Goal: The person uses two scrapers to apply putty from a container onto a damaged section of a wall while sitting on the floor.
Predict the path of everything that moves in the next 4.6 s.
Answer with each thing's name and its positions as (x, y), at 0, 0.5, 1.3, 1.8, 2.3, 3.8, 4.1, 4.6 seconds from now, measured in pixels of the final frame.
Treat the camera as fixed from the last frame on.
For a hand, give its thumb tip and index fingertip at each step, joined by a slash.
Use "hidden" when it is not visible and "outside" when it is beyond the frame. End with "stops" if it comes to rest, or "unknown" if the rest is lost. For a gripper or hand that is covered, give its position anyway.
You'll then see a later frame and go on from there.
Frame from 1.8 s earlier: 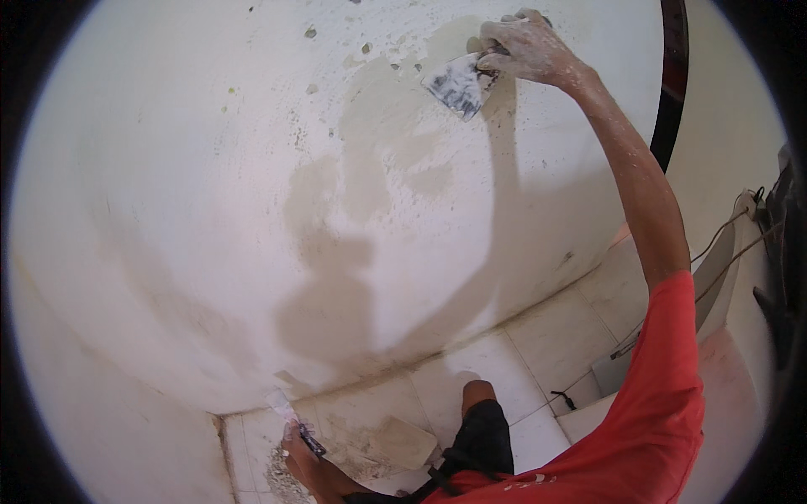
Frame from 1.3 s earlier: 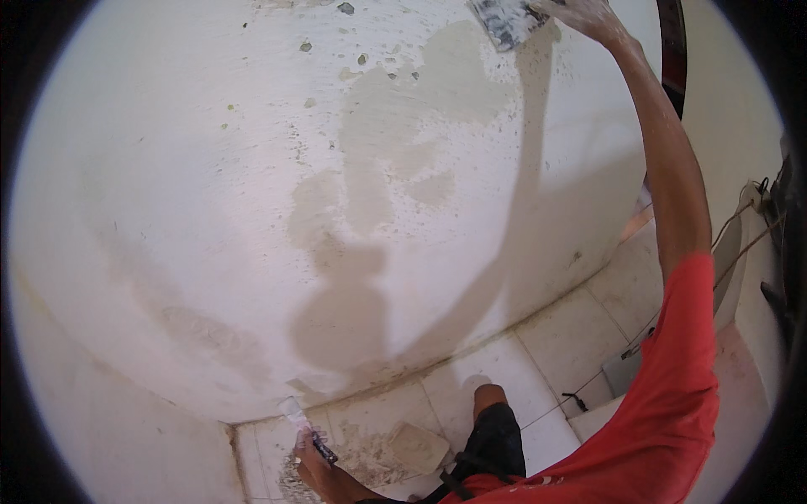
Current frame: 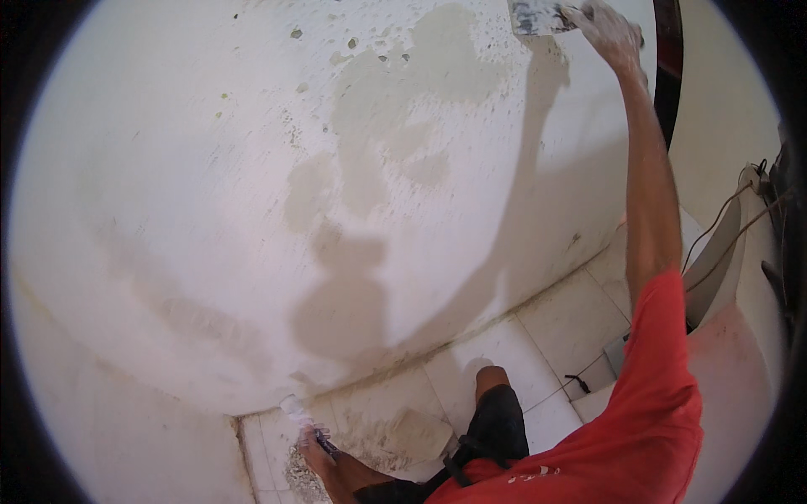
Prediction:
wide scraper with black and orange handle: (564, 18) (484, 125) (460, 276) (427, 345) (429, 345) (431, 361) (434, 364) (426, 362)
narrow scraper with dark handle: (309, 426) (328, 421) (350, 410) (373, 406) (377, 409) (401, 400) (401, 397) (389, 405)
left hand: (307, 426)/(316, 425) (327, 424)/(333, 419) (351, 413)/(360, 411) (371, 410)/(384, 410) (375, 415)/(389, 425) (399, 406)/(413, 414) (397, 405)/(410, 412) (388, 413)/(402, 417)
right hand: (571, 24)/(590, 22) (486, 126)/(496, 143) (467, 278)/(470, 287) (437, 355)/(435, 344) (447, 343)/(436, 337) (435, 379)/(431, 380) (437, 380)/(432, 375) (433, 371)/(427, 373)

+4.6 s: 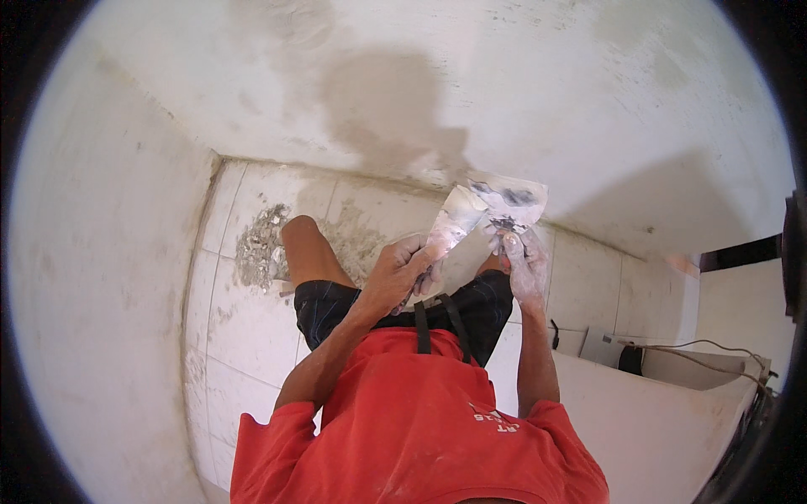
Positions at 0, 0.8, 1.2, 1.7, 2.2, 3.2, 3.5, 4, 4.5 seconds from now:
wide scraper with black and orange handle: (506, 220) (515, 219) (500, 223) (503, 225) (485, 261) hidden hidden hidden hidden
narrow scraper with dark handle: (440, 237) (439, 238) (439, 237) (436, 226) (415, 215) (334, 229) (337, 234) (338, 235) (340, 241)
left hand: (436, 246)/(440, 258) (435, 247)/(438, 260) (435, 244)/(436, 262) (425, 244)/(425, 249) (394, 226)/(414, 213) (332, 229)/(339, 232) (340, 239)/(342, 239) (342, 240)/(345, 242) (342, 239)/(343, 249)
right hand: (507, 235)/(495, 230) (514, 233)/(509, 221) (511, 234)/(508, 218) (506, 239)/(503, 231) (491, 270)/(484, 274) unknown

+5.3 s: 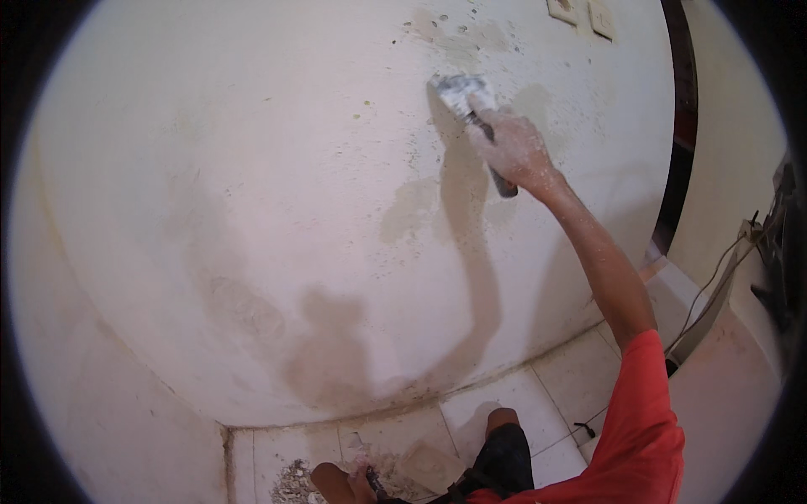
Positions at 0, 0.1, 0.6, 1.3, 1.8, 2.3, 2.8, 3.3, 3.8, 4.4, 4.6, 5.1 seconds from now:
wide scraper with black and orange handle: (473, 116) (486, 87) (506, 93) (490, 103) (470, 132) (472, 319) (454, 455) (449, 457) (445, 458) (460, 450) (467, 446) (489, 388)
narrow scraper with dark handle: (367, 467) (367, 466) (367, 467) (365, 465) (366, 471) (370, 477) (400, 474) (411, 477) (411, 479) (407, 480) (400, 475) (385, 475)
left hand: (368, 464)/(373, 471) (368, 464)/(373, 471) (368, 464)/(373, 472) (368, 464)/(372, 468) (362, 467)/(367, 469) (375, 468)/(377, 470) (411, 469)/(405, 471) (422, 475)/(415, 479) (423, 474)/(415, 482) (414, 473)/(409, 476) (402, 469)/(400, 468) (381, 467)/(386, 466)
right hand: (475, 129)/(478, 96) (486, 105)/(489, 71) (512, 106)/(509, 78) (494, 112)/(496, 82) (472, 135)/(479, 104) (496, 334)/(496, 323) (459, 454)/(458, 450) (448, 455)/(443, 453) (446, 459)/(444, 456) (468, 444)/(468, 439) (481, 444)/(477, 439) (502, 392)/(492, 397)

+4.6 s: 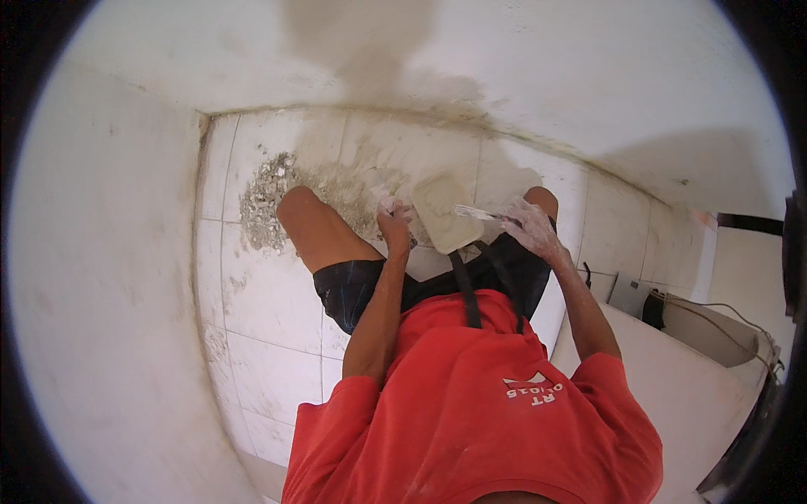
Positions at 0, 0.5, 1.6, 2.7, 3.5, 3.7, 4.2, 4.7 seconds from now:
wide scraper with black and orange handle: (488, 215) (581, 182) hidden hidden hidden hidden hidden hidden
narrow scraper with dark handle: (392, 208) (377, 204) (372, 190) (372, 189) (365, 191) (376, 188) (368, 188) (368, 186)
left hand: (399, 201)/(396, 198) (378, 192)/(383, 193) (378, 189)/(381, 193) (379, 190)/(382, 191) (379, 191)/(382, 191) (386, 189)/(387, 190) (380, 190)/(382, 190) (377, 190)/(379, 190)
right hand: (505, 225)/(502, 214) (592, 200)/(577, 195) unknown

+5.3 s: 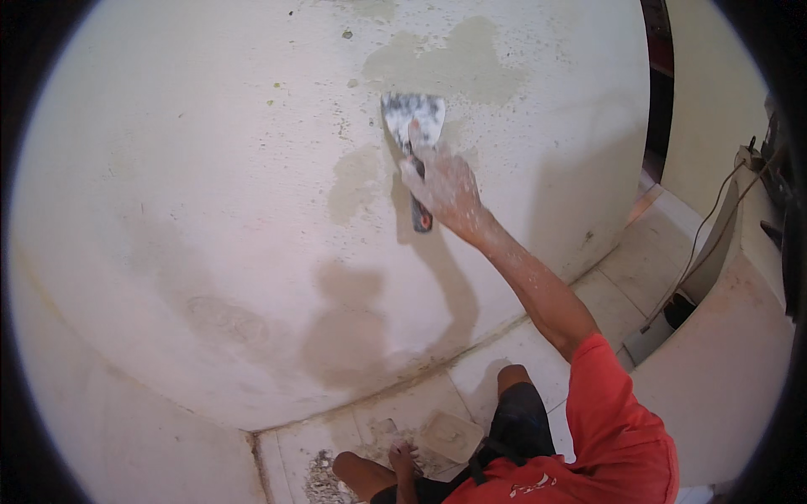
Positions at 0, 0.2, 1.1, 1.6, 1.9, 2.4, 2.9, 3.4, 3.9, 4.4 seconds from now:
wide scraper with black and orange handle: (415, 145) (451, 151) (484, 74) (460, 168) (469, 100) (495, 134) (473, 140) (482, 174) (425, 169) (471, 142)
right hand: (410, 167)/(423, 130) (446, 165)/(458, 128) (467, 83)/(479, 65) (456, 182)/(461, 144) (456, 114)/(474, 87) (481, 150)/(494, 119) (468, 166)/(470, 128) (480, 190)/(486, 156) (420, 186)/(428, 151) (473, 161)/(470, 125)

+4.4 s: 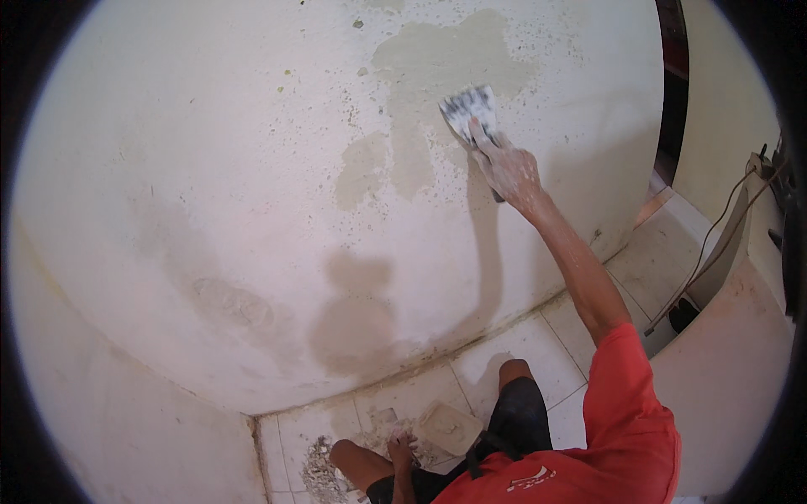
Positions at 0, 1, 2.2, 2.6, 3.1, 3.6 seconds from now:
wide scraper with black and orange handle: (477, 134) (559, 173) (538, 133) (553, 143) (522, 284) (473, 413)
narrow scraper with dark handle: (396, 435) (393, 436) (395, 436) (394, 433) (397, 433) (418, 441)
left hand: (403, 433)/(407, 431) (401, 434)/(404, 433) (401, 434)/(405, 434) (403, 433)/(406, 433) (407, 431)/(409, 429) (423, 435)/(417, 433)
right hand: (478, 152)/(475, 116) (544, 176)/(546, 167) (537, 148)/(540, 121) (550, 170)/(557, 139) (530, 302)/(525, 279) (479, 424)/(468, 407)

